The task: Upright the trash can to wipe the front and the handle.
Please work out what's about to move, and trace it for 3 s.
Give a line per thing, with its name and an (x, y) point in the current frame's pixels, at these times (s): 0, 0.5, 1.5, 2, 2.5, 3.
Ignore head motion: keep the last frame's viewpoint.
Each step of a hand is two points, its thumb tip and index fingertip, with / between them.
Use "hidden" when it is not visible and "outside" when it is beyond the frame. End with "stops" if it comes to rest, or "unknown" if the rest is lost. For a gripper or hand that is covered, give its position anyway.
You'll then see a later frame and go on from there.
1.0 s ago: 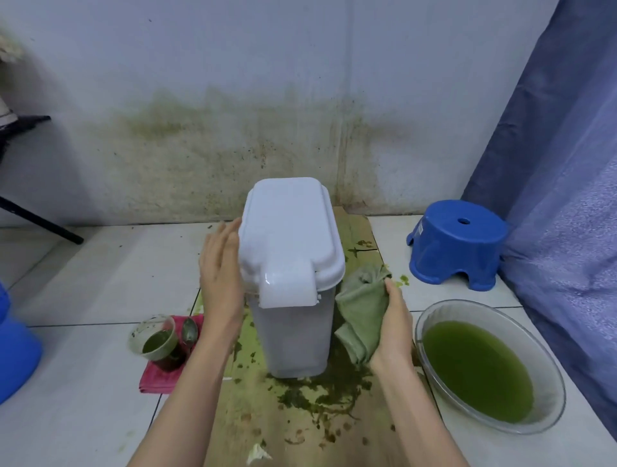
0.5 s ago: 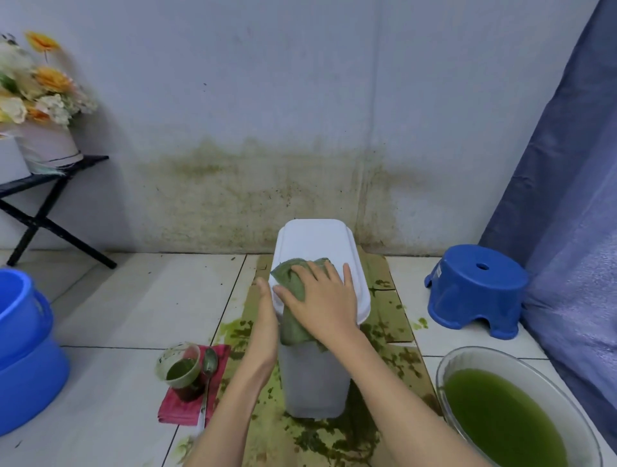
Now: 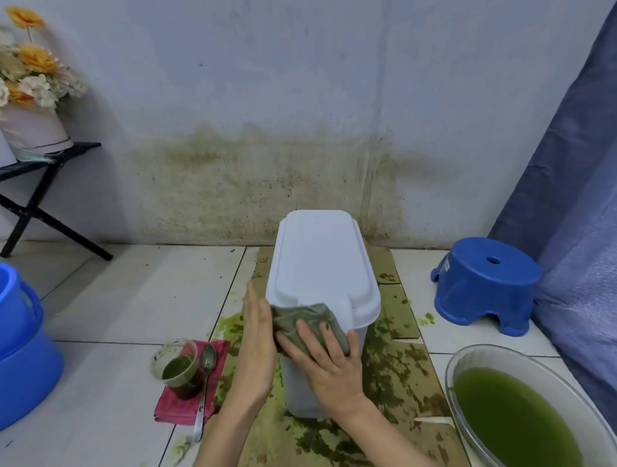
green cloth: (308, 325) (333, 361) (310, 218) (310, 256) (378, 341) (490, 440)
left hand: (264, 294)/(250, 273) (281, 317)/(261, 289) (295, 272)/(275, 249) (299, 277)/(284, 259) (382, 329)/(361, 341) (487, 406)/(469, 380)
right hand: (300, 339)/(286, 321) (329, 366)/(323, 340) (299, 223)/(305, 212) (315, 255)/(309, 246) (371, 330)/(364, 325) (507, 428)/(502, 415)

